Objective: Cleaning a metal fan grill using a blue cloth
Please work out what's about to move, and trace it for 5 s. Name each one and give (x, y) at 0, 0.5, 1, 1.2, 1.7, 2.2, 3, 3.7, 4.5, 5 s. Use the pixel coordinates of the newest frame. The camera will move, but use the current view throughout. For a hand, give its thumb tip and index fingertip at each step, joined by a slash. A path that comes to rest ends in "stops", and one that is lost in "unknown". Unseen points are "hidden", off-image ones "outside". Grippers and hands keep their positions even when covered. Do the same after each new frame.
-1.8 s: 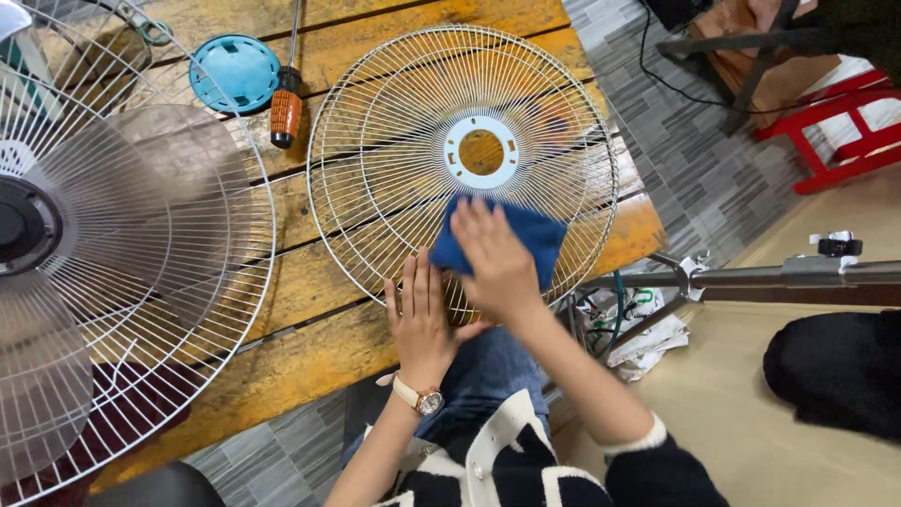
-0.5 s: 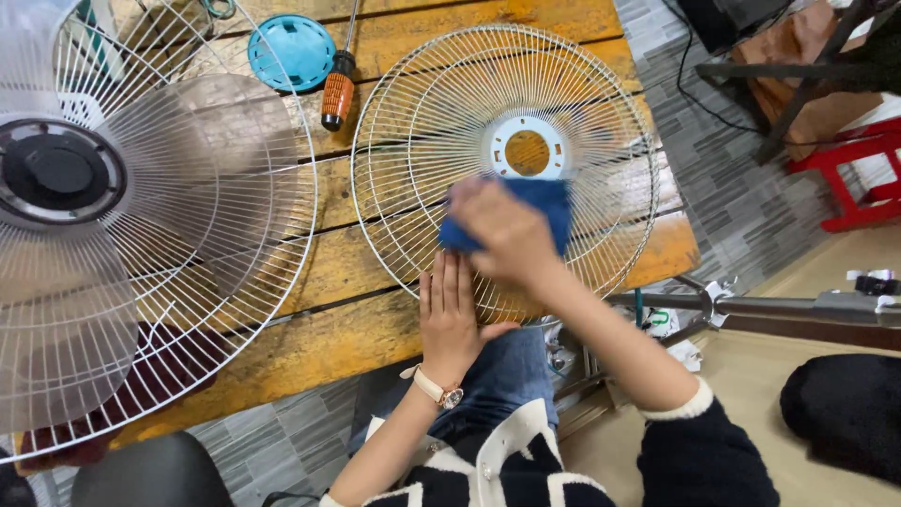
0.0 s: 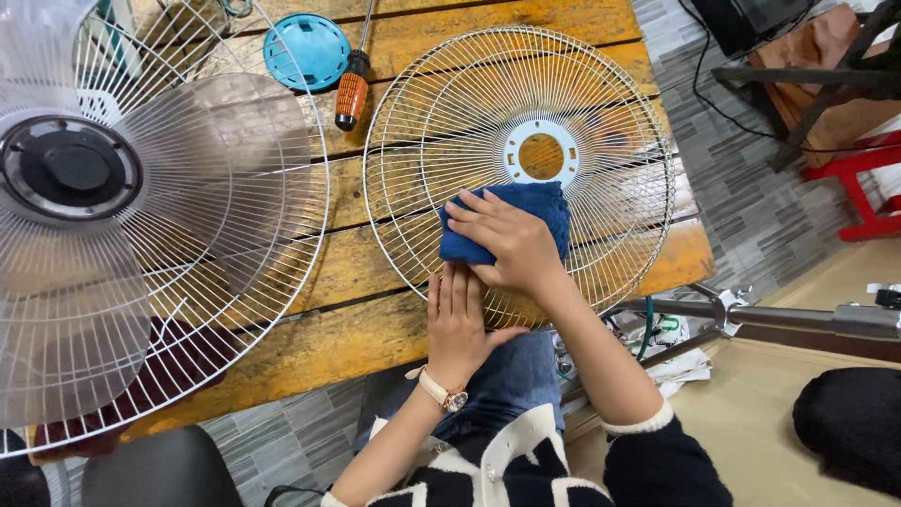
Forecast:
right hand: (460, 250)/(447, 225) (457, 249)/(448, 225) (459, 253)/(448, 224) (458, 252)/(449, 225) (456, 251)/(449, 225) (456, 255)/(450, 226) (455, 256)/(452, 227) (458, 257)/(453, 226) (459, 255)/(452, 225) (475, 241)/(461, 206)

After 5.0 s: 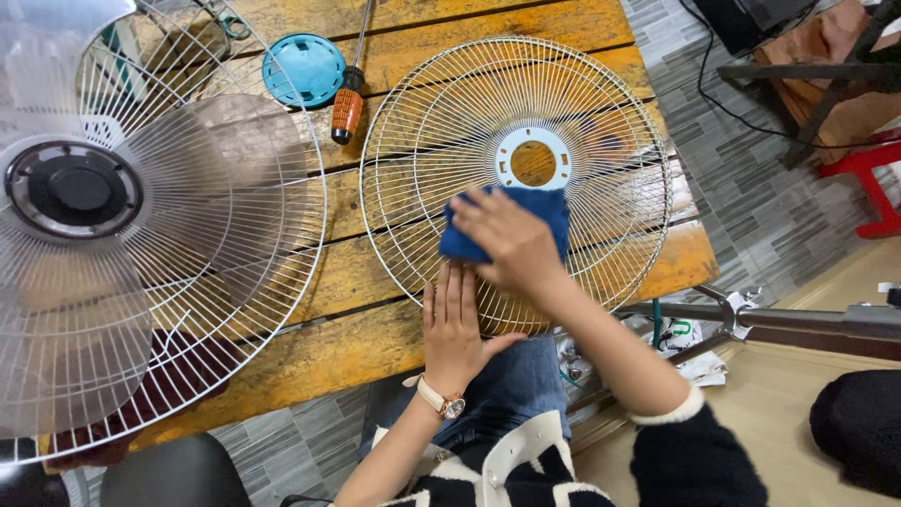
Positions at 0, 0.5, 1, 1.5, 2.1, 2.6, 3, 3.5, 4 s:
blue cloth: (507, 224) (494, 221) (489, 208) (570, 286) (722, 219) (690, 200) (720, 249) (639, 245) (610, 297)
left hand: (527, 338)/(470, 272) (527, 339)/(473, 276) (527, 337)/(469, 272) (530, 333)/(472, 268) (562, 339)/(527, 262) (605, 309)/(570, 231) (598, 311)/(569, 234) (545, 332)/(528, 234) (542, 332)/(521, 232)
right hand: (467, 249)/(451, 214) (460, 264)/(439, 241) (449, 258)/(440, 228) (572, 319)/(544, 311) (774, 209)/(760, 170) (629, 188)/(631, 181) (666, 234)/(669, 226) (577, 240)/(580, 223) (541, 307)/(542, 291)

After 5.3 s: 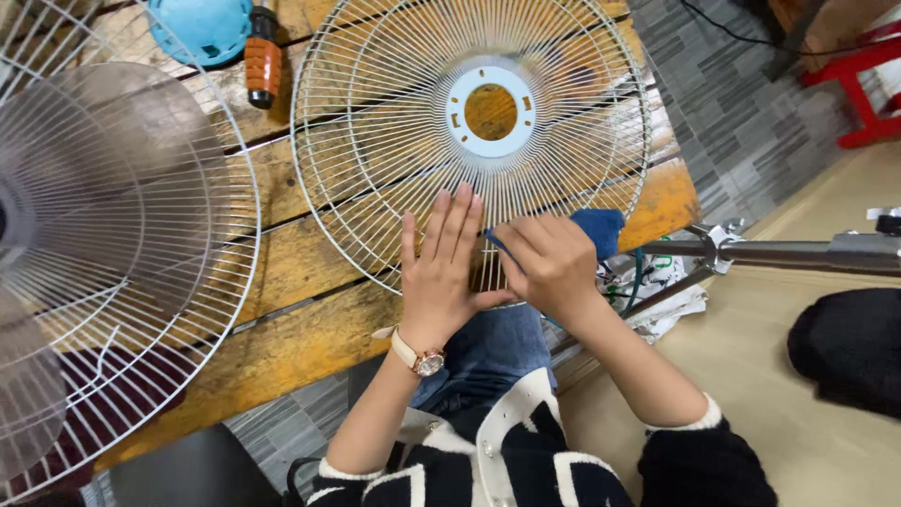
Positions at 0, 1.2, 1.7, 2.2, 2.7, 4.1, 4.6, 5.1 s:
blue cloth: (574, 235) (570, 251) (575, 238) (564, 240) (559, 244) (558, 219) (563, 188) (541, 276)
right hand: (497, 250)/(497, 234) (495, 261)/(496, 245) (538, 219)/(545, 202) (485, 260)/(485, 249) (478, 267)/(483, 251) (482, 218)/(485, 202) (480, 175)/(486, 164) (460, 293)/(463, 278)

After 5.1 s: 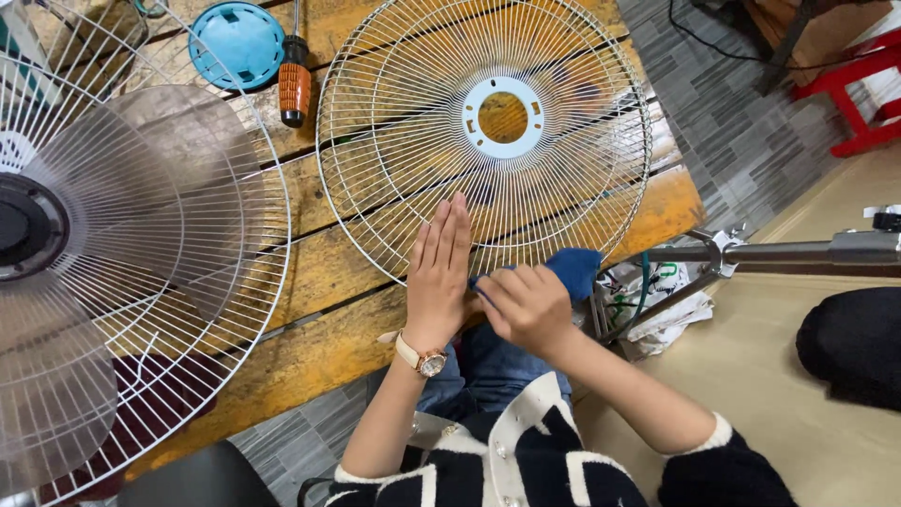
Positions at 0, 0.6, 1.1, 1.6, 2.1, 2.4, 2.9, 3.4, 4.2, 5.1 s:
blue cloth: (558, 275) (566, 241) (557, 267) (553, 268) (564, 220) (541, 274) (551, 194) (529, 156) (498, 339) (442, 377)
left hand: (490, 289)/(464, 212) (499, 313)/(464, 210) (486, 301)/(464, 214) (476, 285)/(467, 213) (475, 308)/(428, 215) (461, 314)/(428, 216) (477, 309)/(426, 215) (478, 309)/(425, 217) (483, 363)/(470, 325) (418, 374)/(417, 345)
right hand: (480, 293)/(482, 279) (485, 244)/(489, 233) (478, 278)/(482, 264) (465, 288)/(468, 274) (483, 224)/(489, 214) (458, 298)/(462, 287) (461, 236)/(469, 230) (463, 244)/(465, 240) (619, 280)/(522, 253) (638, 314)/(550, 356)

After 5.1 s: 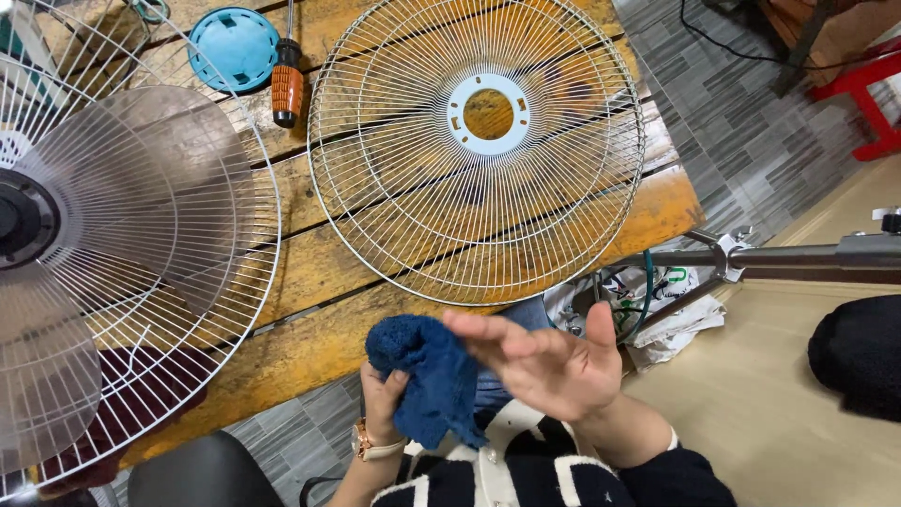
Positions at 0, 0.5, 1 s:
blue cloth: (428, 375) (335, 305) (438, 235)
left hand: (403, 371)/(405, 343) (347, 333)/(317, 340) (496, 266)/(477, 217)
right hand: (607, 310)/(509, 349) (541, 267)/(556, 225) (565, 161)/(575, 110)

